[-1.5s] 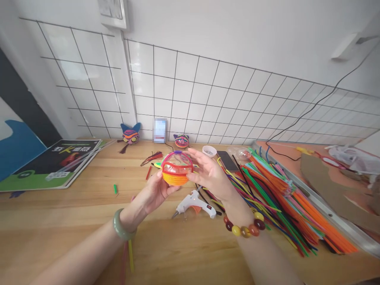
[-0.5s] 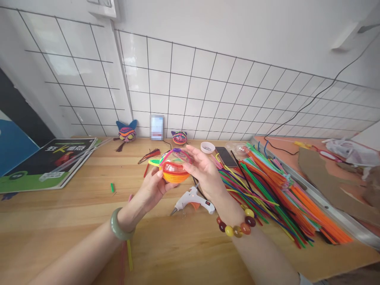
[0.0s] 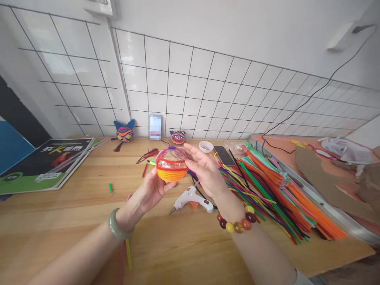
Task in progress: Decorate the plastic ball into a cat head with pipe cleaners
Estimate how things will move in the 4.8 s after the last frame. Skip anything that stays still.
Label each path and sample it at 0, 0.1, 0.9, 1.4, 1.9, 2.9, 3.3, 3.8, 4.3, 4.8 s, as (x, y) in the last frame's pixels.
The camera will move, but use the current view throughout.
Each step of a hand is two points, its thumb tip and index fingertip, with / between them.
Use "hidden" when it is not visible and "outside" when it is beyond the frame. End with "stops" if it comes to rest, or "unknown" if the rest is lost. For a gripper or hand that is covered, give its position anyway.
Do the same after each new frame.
plastic ball cat head with green ears: (172, 165) (172, 165) (174, 163) (175, 163) (176, 164) (172, 163) (172, 164) (174, 165) (173, 167) (166, 171)
left hand: (160, 166)/(174, 163) (160, 166)/(174, 163) (164, 166)/(173, 163) (166, 168)/(168, 164) (168, 170)/(167, 163) (160, 167)/(172, 163) (160, 167)/(172, 162) (163, 171)/(168, 160) (160, 177)/(167, 161) (151, 181)/(160, 167)
right hand: (184, 160)/(183, 144) (183, 163)/(183, 144) (179, 169)/(182, 143) (176, 171)/(183, 142) (176, 171)/(185, 141) (180, 171)/(185, 140) (182, 172)/(186, 140) (182, 177)/(186, 139) (180, 184)/(188, 138) (173, 190)/(185, 142)

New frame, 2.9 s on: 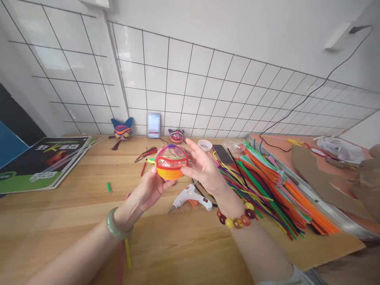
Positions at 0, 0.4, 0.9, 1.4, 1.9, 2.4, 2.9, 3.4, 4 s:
plastic ball cat head with green ears: (172, 162) (172, 163) (173, 163) (172, 166) (166, 169) (162, 169) (161, 170) (160, 178) (173, 163)
left hand: (160, 166)/(171, 162) (160, 166)/(171, 160) (162, 169)/(167, 159) (159, 176)/(166, 159) (150, 180)/(159, 166) (148, 179)/(155, 164) (146, 179)/(157, 164) unknown
right hand: (180, 170)/(184, 139) (181, 171)/(185, 138) (181, 176)/(186, 138) (180, 183)/(188, 136) (173, 189)/(185, 140) (167, 189)/(177, 144) (164, 189)/(179, 143) (154, 196)/(178, 148) (177, 174)/(185, 139)

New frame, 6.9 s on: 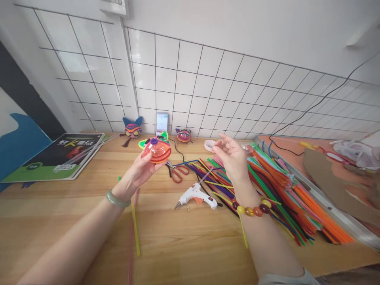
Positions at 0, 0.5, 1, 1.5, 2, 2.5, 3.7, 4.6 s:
plastic ball cat head with green ears: (157, 151) (162, 154) (171, 158) (172, 159) (171, 157) (153, 148) (169, 158) (168, 158)
left hand: (153, 153)/(161, 146) (165, 161)/(165, 149) (173, 167)/(176, 158) (173, 167)/(176, 158) (170, 163)/(174, 156) (151, 146)/(155, 144) (173, 162)/(173, 154) (170, 158)/(172, 153)
right hand: (213, 147)/(218, 135) (200, 156)/(201, 144) (181, 176)/(171, 171) (182, 175)/(171, 170) (182, 174)/(173, 166) (171, 195)/(177, 197) (226, 153)/(221, 156) (225, 165)/(224, 166)

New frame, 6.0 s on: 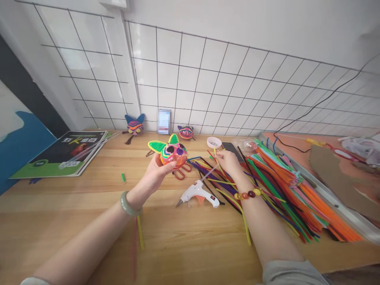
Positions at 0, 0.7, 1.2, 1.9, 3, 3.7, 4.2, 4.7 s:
plastic ball cat head with green ears: (173, 155) (181, 164) (183, 164) (184, 164) (180, 161) stops
long yellow pipe cleaner: (216, 158) (211, 154) (214, 151) (220, 158) (205, 193) (209, 197) (205, 198) (204, 196)
left hand: (178, 163)/(177, 154) (180, 162)/(186, 158) (185, 166)/(188, 158) (188, 170)/(187, 160) (185, 167)/(182, 156) stops
right hand: (217, 156)/(215, 159) (204, 166)/(198, 172) (203, 168)/(200, 175) (198, 165)/(201, 171) (193, 161)/(196, 168) (195, 162)/(194, 167) stops

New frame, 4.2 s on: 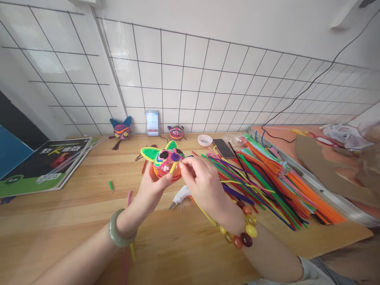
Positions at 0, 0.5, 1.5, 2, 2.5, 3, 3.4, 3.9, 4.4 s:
long yellow pipe cleaner: (194, 200) (192, 198) (192, 193) (192, 193) (191, 193) (190, 189) stops

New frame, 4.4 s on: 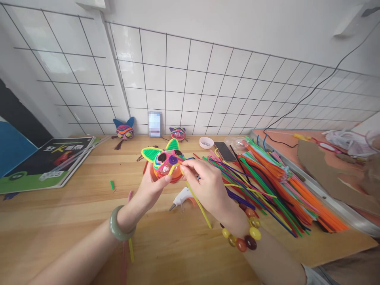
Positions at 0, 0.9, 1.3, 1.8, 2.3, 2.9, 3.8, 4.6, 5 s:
plastic ball cat head with green ears: (167, 165) (168, 165) (169, 165) (168, 165) (167, 164) (166, 162) (162, 159) (161, 157) (160, 157)
long yellow pipe cleaner: (191, 190) (191, 194) (189, 190) (191, 187) (189, 189) (188, 200) (190, 202) (185, 193) (185, 193)
left hand: (172, 174)/(167, 158) (172, 173)/(170, 158) (172, 170)/(174, 161) (170, 168)/(174, 161) (170, 168)/(175, 162) (170, 169)/(171, 161) (164, 168)/(166, 155) stops
right hand: (185, 167)/(181, 169) (186, 168)/(179, 168) (187, 169)/(176, 164) (184, 173)/(173, 159) (186, 173)/(173, 159) (185, 174)/(173, 160) (182, 176)/(168, 159) stops

